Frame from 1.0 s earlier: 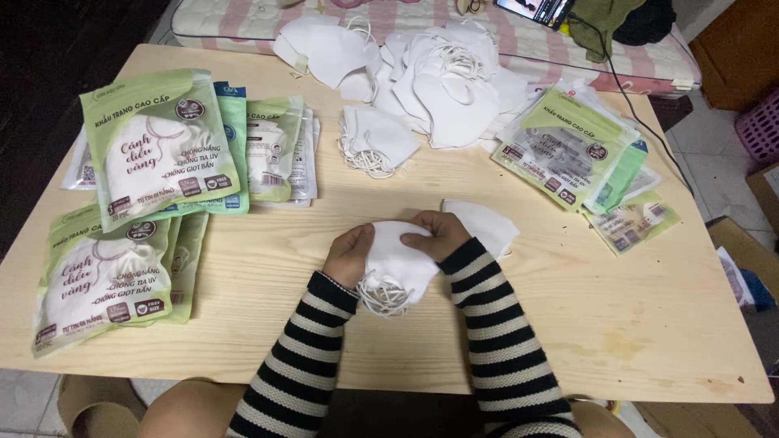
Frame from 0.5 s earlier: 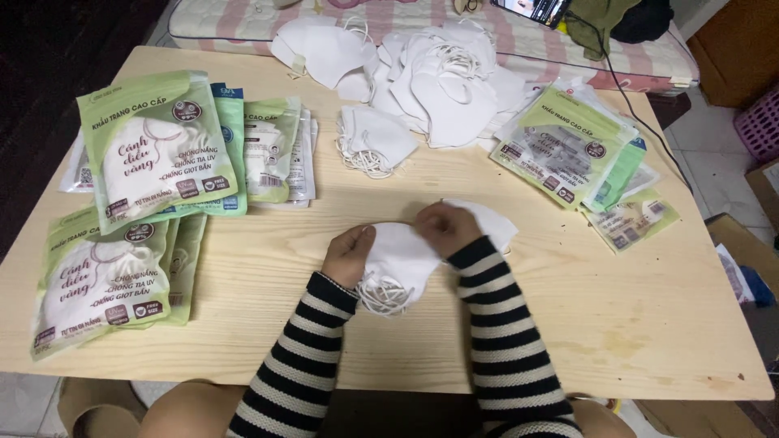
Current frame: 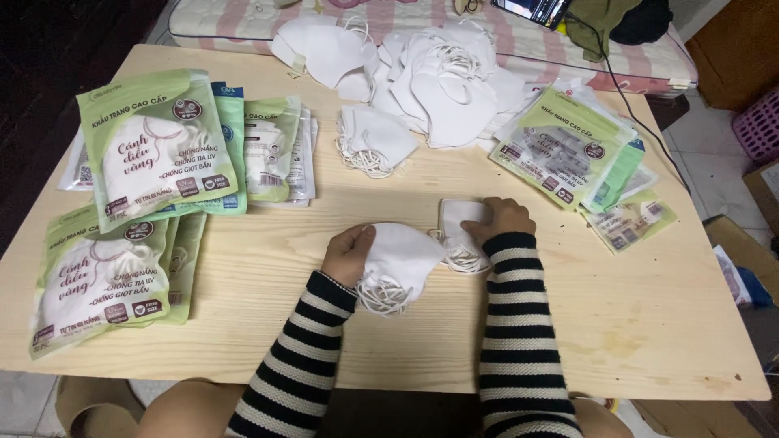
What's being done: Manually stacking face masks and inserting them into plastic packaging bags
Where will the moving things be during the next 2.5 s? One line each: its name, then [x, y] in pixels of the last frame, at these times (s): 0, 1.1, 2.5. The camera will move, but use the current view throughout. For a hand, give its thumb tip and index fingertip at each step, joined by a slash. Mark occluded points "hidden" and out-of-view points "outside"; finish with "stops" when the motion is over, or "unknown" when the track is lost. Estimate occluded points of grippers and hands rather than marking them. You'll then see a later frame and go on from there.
white face mask: [470, 227] [437, 231] [401, 254]
right hand: [464, 225]/[485, 202] [450, 202]/[451, 194] [469, 222]/[486, 200]

